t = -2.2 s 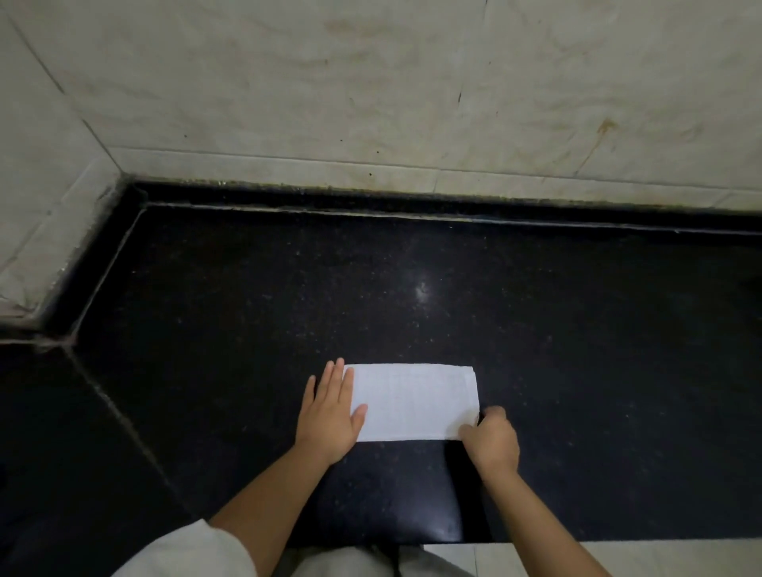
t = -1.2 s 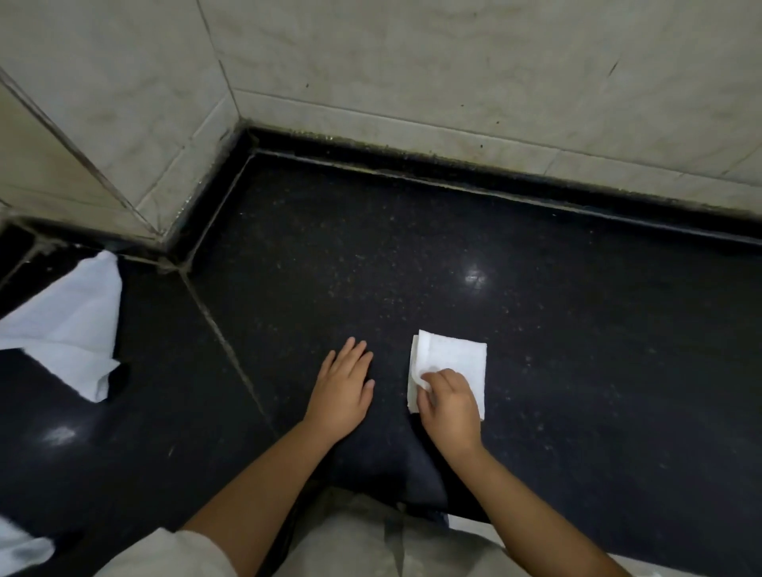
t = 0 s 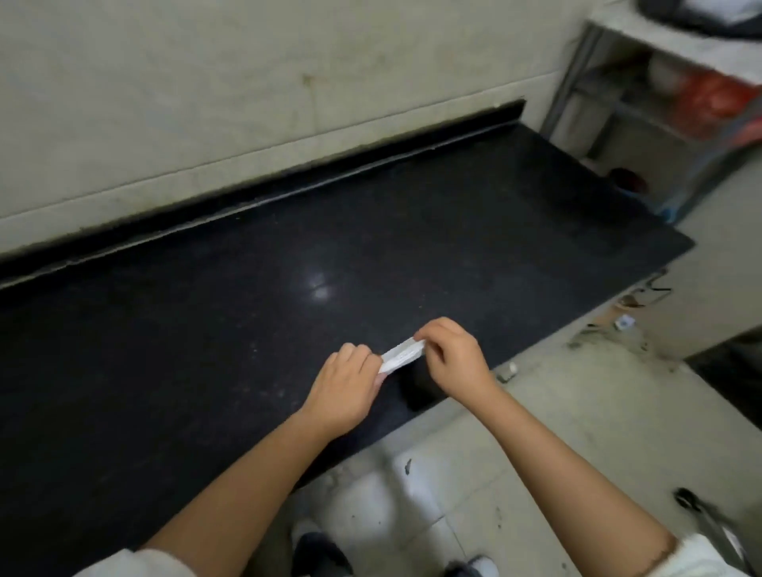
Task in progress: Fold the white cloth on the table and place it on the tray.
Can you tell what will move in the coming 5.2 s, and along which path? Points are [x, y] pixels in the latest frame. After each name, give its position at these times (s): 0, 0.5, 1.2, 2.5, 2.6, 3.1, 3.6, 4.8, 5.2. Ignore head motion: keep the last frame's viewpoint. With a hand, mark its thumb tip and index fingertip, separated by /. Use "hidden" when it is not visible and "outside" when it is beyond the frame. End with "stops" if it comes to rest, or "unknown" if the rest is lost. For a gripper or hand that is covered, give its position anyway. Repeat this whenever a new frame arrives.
white cloth: [401, 355] outside outside outside outside outside hidden hidden hidden
left hand: [377, 372]/[370, 370] outside outside outside outside outside outside unknown
right hand: [434, 347]/[416, 344] outside outside outside outside outside outside outside outside

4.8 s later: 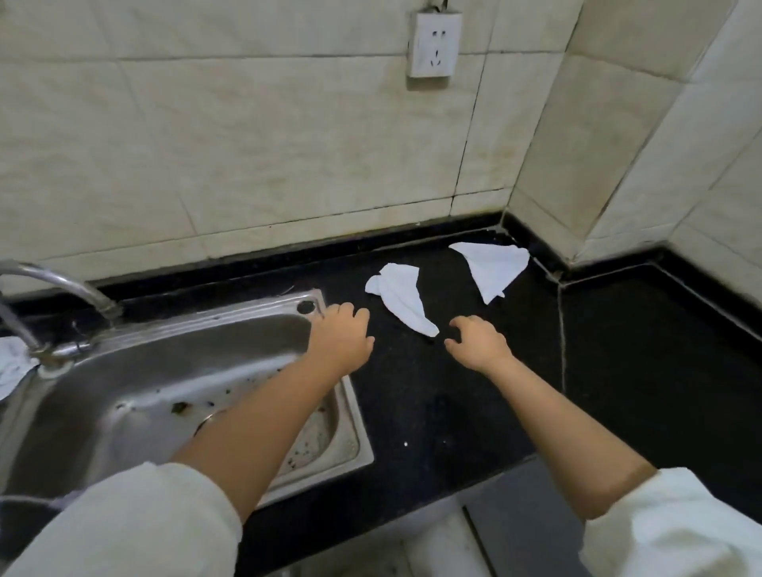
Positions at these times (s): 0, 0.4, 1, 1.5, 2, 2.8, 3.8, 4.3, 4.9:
white cloth: [401, 296] [398, 302] [500, 401] outside outside outside outside outside outside
left hand: [372, 333]/[360, 312] [361, 340]/[354, 323] [501, 361]/[493, 373] outside outside outside/[761, 545] [753, 571]/[720, 555] outside [706, 497]/[706, 462]
right hand: [446, 340]/[452, 326] [429, 330]/[428, 336] [591, 396]/[582, 396] outside outside outside outside outside outside

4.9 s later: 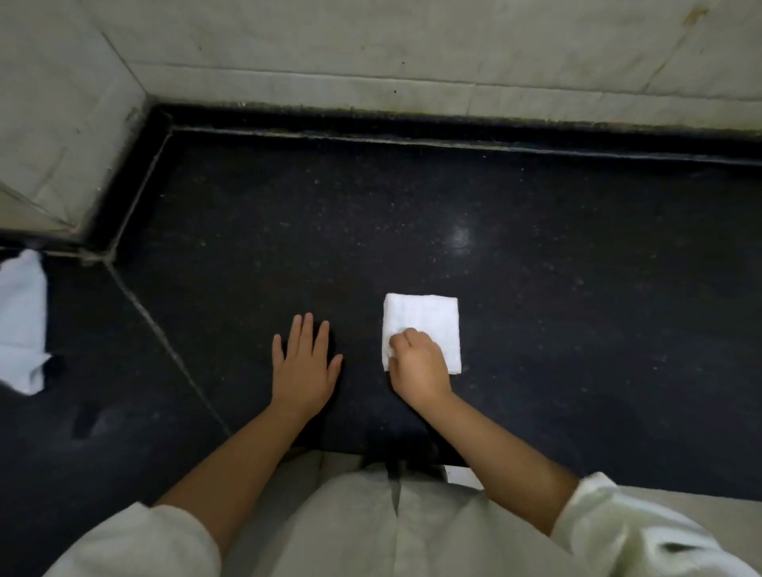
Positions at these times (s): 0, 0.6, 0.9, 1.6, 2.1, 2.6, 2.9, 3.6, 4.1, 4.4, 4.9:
white cloth: [423, 330] [413, 334] [412, 328] outside outside hidden hidden outside outside hidden hidden
left hand: [337, 347]/[320, 312] [410, 404]/[408, 373] [387, 395]/[393, 371] outside outside unknown
right hand: [397, 371]/[395, 360] [453, 413]/[438, 393] [455, 371]/[453, 381] outside unknown

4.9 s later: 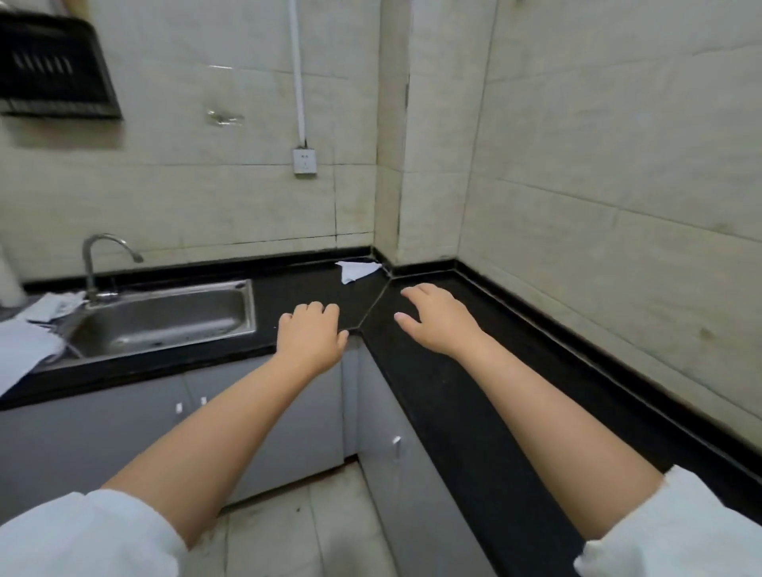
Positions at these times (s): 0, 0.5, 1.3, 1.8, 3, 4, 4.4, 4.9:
white cloth: [356, 271] [356, 271] [352, 274] [342, 274] [443, 355] [434, 399] [430, 401] [480, 351]
left hand: [346, 328]/[331, 312] [280, 247]/[270, 239] [300, 268]/[301, 265] [311, 271]/[309, 261] [404, 321]/[405, 329] [431, 340]/[431, 345] [407, 356]/[415, 351] [436, 306]/[436, 309]
right hand: [397, 312]/[403, 289] [332, 248]/[338, 240] [338, 271]/[345, 277] [332, 266]/[332, 270] [440, 358]/[441, 363] [475, 385]/[475, 390] [471, 389]/[477, 390] [484, 345]/[485, 350]

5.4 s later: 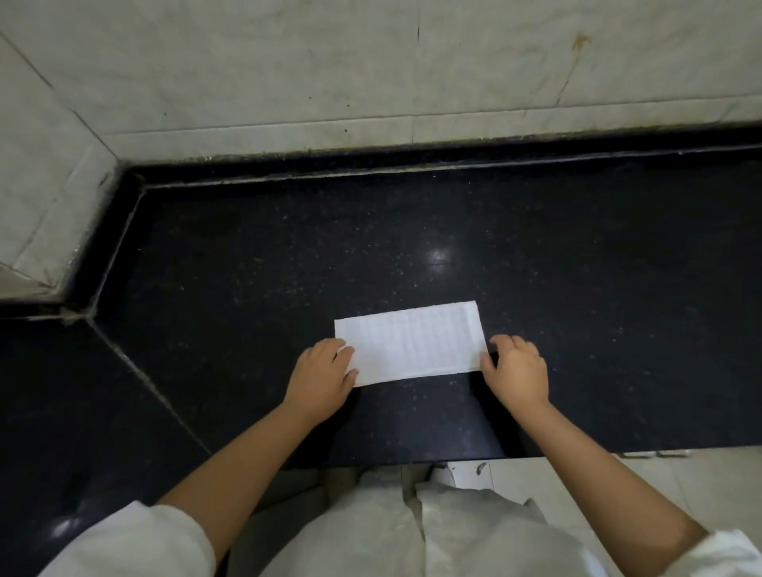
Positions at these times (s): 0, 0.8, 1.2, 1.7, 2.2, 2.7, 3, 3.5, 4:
white cloth: [412, 344] [405, 341] [374, 336] [365, 347] [376, 342] outside outside outside outside
left hand: [355, 373]/[349, 351] [361, 351]/[343, 319] [315, 354]/[294, 329] [316, 398]/[322, 390] [358, 379]/[360, 381] outside/[738, 371] outside outside outside
right hand: [487, 351]/[495, 342] [485, 351]/[484, 336] [358, 365]/[350, 358] [414, 416]/[388, 383] [405, 367]/[407, 377] outside outside outside outside

